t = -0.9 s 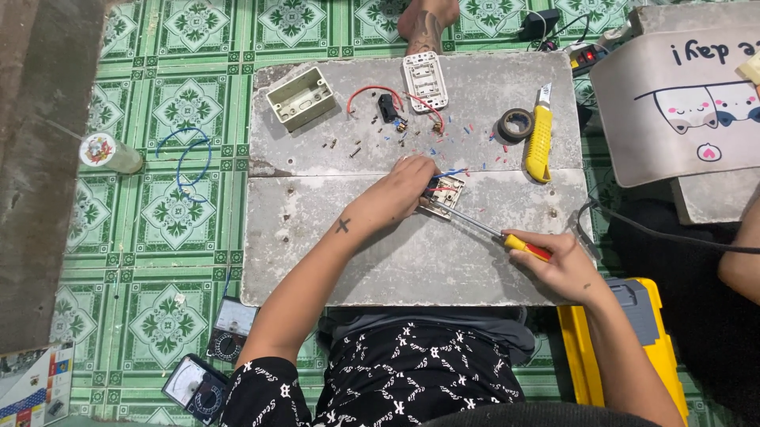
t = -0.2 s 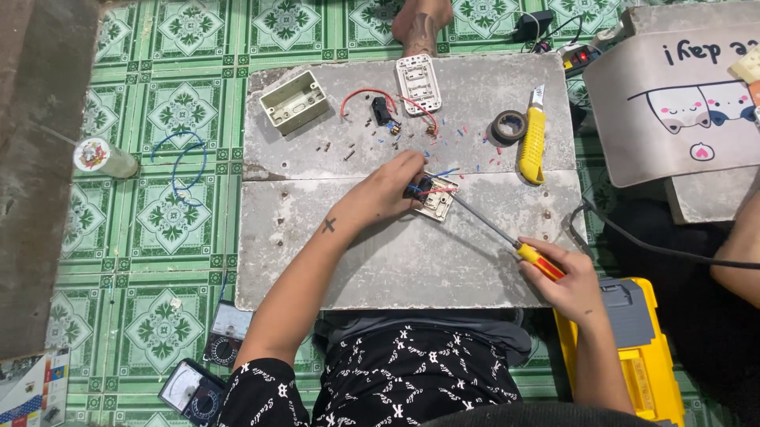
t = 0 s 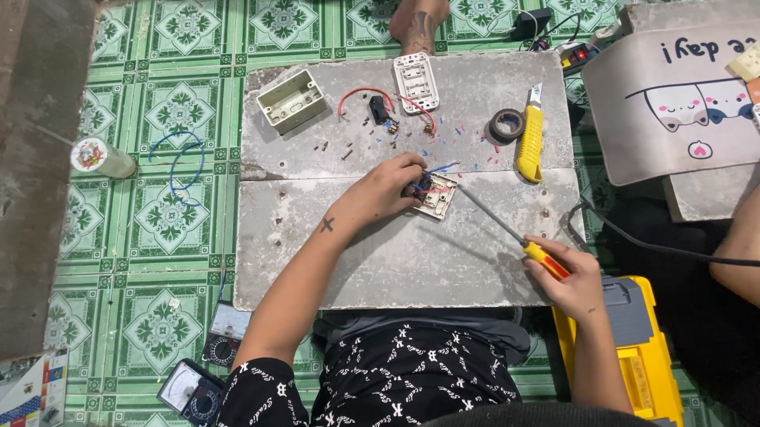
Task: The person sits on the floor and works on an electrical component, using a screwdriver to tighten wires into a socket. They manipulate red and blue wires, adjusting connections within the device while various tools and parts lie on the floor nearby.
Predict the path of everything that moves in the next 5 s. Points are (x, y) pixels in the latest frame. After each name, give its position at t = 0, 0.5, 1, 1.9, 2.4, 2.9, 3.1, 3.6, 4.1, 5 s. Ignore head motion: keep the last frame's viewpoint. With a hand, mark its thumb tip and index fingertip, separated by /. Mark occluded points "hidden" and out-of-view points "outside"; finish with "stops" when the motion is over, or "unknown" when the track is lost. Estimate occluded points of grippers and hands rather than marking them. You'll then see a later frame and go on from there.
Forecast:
screwdriver with yellow and red handle: (513, 234) (512, 220) (488, 191) (496, 188) stops
cream socket plate with red and blue wires: (431, 196) (430, 196) (422, 172) (409, 165) (407, 167) (404, 172) (404, 173) (395, 168) (390, 171) (391, 174)
small black switch module: hidden hidden hidden (411, 156) (418, 159) (420, 165) (428, 164) (434, 153) (439, 154) (437, 165)
left hand: (421, 209)/(410, 189) (419, 206)/(413, 183) (414, 185)/(407, 162) (414, 174)/(398, 131) (416, 171)/(405, 137) (408, 164)/(405, 147) (406, 164)/(404, 147) (395, 151)/(393, 143) (390, 137)/(387, 136) (398, 148)/(391, 149)
right hand: (527, 264)/(530, 237) (523, 251)/(525, 228) (506, 223)/(501, 198) (429, 170)/(422, 142) (416, 178)/(410, 148) (414, 188)/(412, 156) (419, 174)/(418, 155) (430, 162)/(422, 137) (443, 166)/(426, 157) (421, 162)/(418, 153)

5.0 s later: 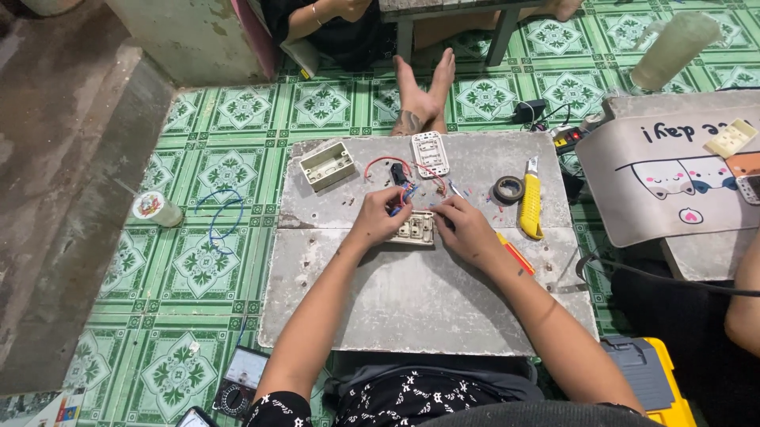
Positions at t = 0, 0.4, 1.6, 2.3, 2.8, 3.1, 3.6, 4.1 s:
cream socket plate with red and blue wires: (408, 227) (396, 218) (395, 236) (379, 240) (364, 235) stops
small black switch module: (448, 221) (447, 224) (471, 203) (459, 207) (461, 210) (449, 208) (451, 216) (444, 221)
left hand: (414, 206)/(409, 206) (398, 196)/(393, 195) (409, 227)/(421, 195) (383, 221)/(403, 189) (430, 231)/(441, 223) (440, 238)/(454, 221) (440, 233)/(447, 212) (436, 228)/(444, 213)
right hand: (434, 218)/(432, 210) (433, 222)/(432, 216) (481, 203)/(468, 185) (462, 200)/(450, 193) (459, 206)/(445, 195) (442, 220)/(435, 196) (445, 224)/(438, 198) (447, 226)/(438, 203)

